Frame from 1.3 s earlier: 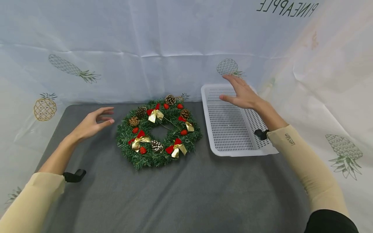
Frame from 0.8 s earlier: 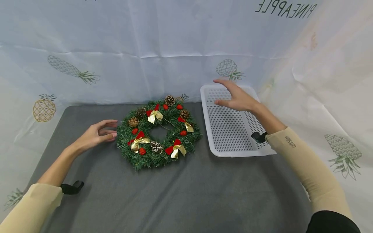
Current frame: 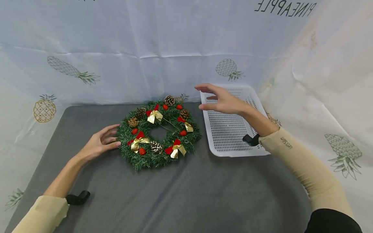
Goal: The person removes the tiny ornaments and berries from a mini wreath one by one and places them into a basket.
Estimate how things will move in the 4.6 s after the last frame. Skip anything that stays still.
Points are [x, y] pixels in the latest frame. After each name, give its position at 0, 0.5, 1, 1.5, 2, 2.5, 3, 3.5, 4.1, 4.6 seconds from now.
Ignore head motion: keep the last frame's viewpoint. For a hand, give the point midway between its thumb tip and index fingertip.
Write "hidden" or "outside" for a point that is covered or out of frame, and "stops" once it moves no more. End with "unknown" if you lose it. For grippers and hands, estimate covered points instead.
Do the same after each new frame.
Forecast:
right hand: [197, 96] [179, 104] [164, 111] [157, 120] [151, 127] [149, 132] [149, 141] [151, 148] stops

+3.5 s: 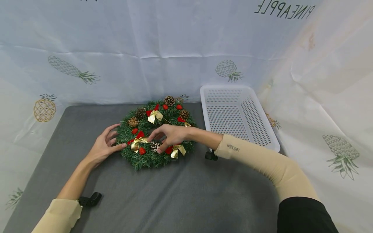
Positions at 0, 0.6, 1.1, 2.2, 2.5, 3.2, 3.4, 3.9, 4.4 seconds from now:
small white-tipped pine cone: [156, 146] [156, 146] [156, 146] [163, 136] [167, 131] [188, 116] [196, 111] [210, 102] [216, 102]
right hand: [151, 148] [152, 149] [153, 148] [161, 137] [166, 132] [189, 117] [197, 111] [212, 101] [219, 100]

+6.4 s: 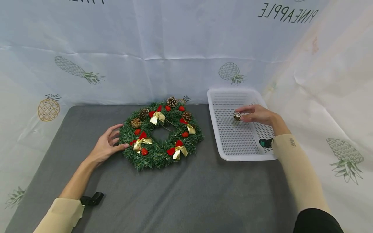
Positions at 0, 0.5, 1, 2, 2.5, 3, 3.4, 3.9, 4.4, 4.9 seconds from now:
small white-tipped pine cone: [237, 116] [234, 116] [228, 118] [220, 120] stops
right hand: [239, 116] [237, 114] [230, 116] [226, 111] [222, 104] [213, 102] [204, 103] [193, 106] [188, 111] [186, 115]

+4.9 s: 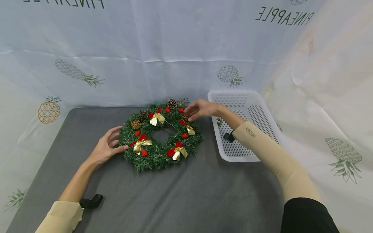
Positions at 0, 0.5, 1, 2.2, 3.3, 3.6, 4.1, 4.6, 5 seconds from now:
small brown pine cone: [186, 117] [187, 118] [188, 117] [199, 106] [218, 101] [221, 103] [227, 106] [230, 112] [229, 115]
right hand: [186, 117] [187, 118] [188, 117] [200, 105] [221, 100] [224, 101] [230, 105] [231, 111] [231, 114]

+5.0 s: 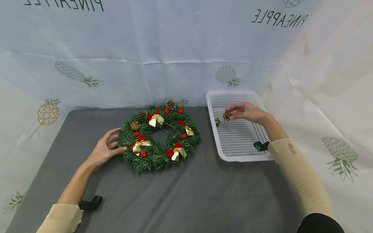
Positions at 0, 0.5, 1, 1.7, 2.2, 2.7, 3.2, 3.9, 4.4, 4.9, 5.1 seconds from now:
small brown pine cone: [227, 116] [226, 118] [227, 119] [227, 120] [228, 121] [226, 126] stops
right hand: [229, 115] [228, 117] [228, 119] [229, 120] [230, 121] [229, 119] [226, 113] [220, 104] [210, 98] [196, 95] [191, 94]

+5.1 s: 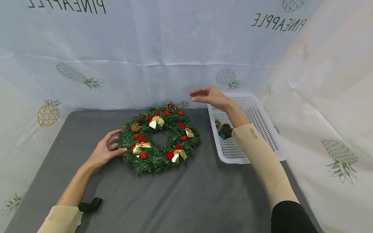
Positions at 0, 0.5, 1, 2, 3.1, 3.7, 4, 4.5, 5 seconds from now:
larger dark pine cone with pale tips: [171, 107] [171, 107] [171, 107] [171, 107] [173, 103] [181, 100] [187, 100] [201, 100] [213, 104]
right hand: [191, 96] [181, 98] [173, 101] [170, 108] [173, 102] [181, 100] [188, 100] [203, 100] [216, 104]

